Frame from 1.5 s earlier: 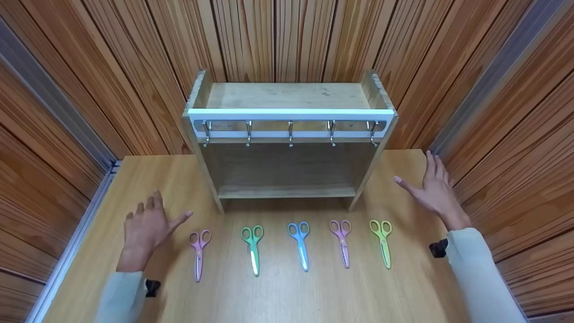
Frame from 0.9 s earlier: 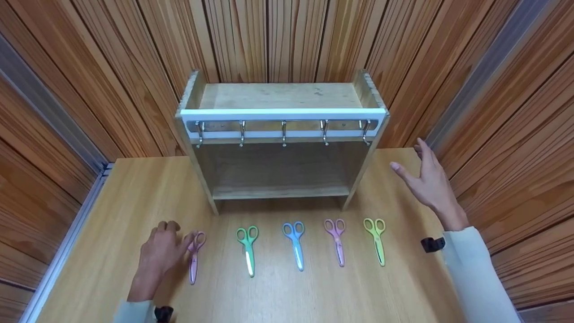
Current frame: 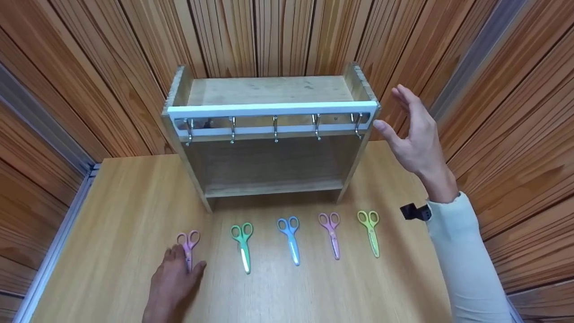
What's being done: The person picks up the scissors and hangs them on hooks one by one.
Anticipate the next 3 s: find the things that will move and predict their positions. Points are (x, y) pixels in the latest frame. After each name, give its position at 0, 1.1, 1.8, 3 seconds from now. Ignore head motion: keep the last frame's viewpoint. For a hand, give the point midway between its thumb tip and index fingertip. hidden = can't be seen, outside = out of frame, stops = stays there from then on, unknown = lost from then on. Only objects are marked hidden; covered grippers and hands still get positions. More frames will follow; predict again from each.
pink scissors: (188, 250) (189, 246) (191, 244) (204, 213)
left hand: (196, 257) (189, 251) (196, 244) (214, 212)
right hand: (389, 105) (350, 91) stops

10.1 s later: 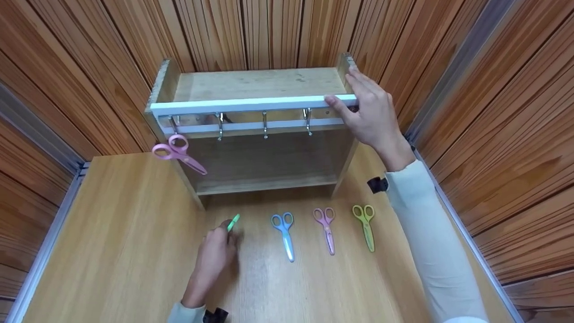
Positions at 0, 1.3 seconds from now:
green scissors: (228, 230) (224, 203)
left hand: (239, 231) (237, 198)

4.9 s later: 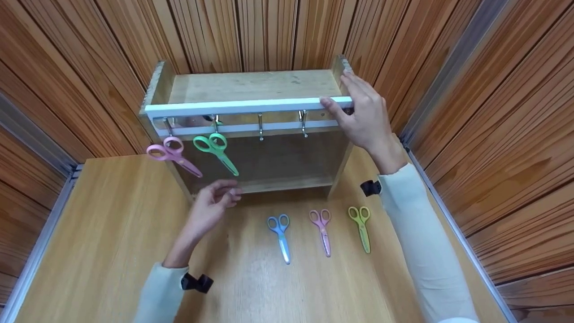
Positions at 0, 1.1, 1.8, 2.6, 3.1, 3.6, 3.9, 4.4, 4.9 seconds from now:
blue scissors: (281, 235) (281, 235) (282, 229) (272, 233) (276, 224) (270, 215) (270, 208) (262, 186) (257, 170)
left hand: (239, 188) (276, 223) (288, 228) (281, 227) (283, 226) (278, 217) (278, 204) (269, 180) (265, 164)

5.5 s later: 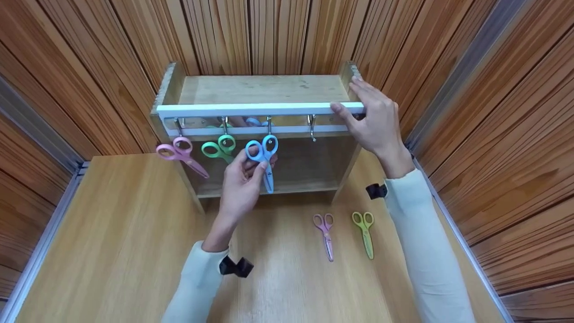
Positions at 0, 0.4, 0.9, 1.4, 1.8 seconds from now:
left hand: (271, 156) (270, 157) (266, 167) (261, 174) (244, 163)

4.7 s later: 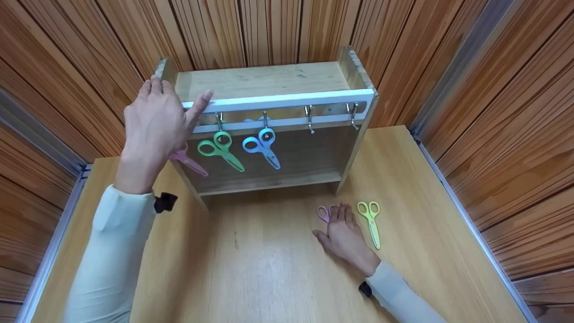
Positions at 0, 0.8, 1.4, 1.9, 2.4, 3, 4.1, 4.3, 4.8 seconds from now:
pink scissors: (329, 222) (329, 221) (332, 219) (327, 217) (326, 208) (324, 186) (308, 152) stops
right hand: (330, 220) (336, 221) (333, 223) (326, 221) (319, 207) (316, 184) (299, 150) (299, 148) (307, 152)

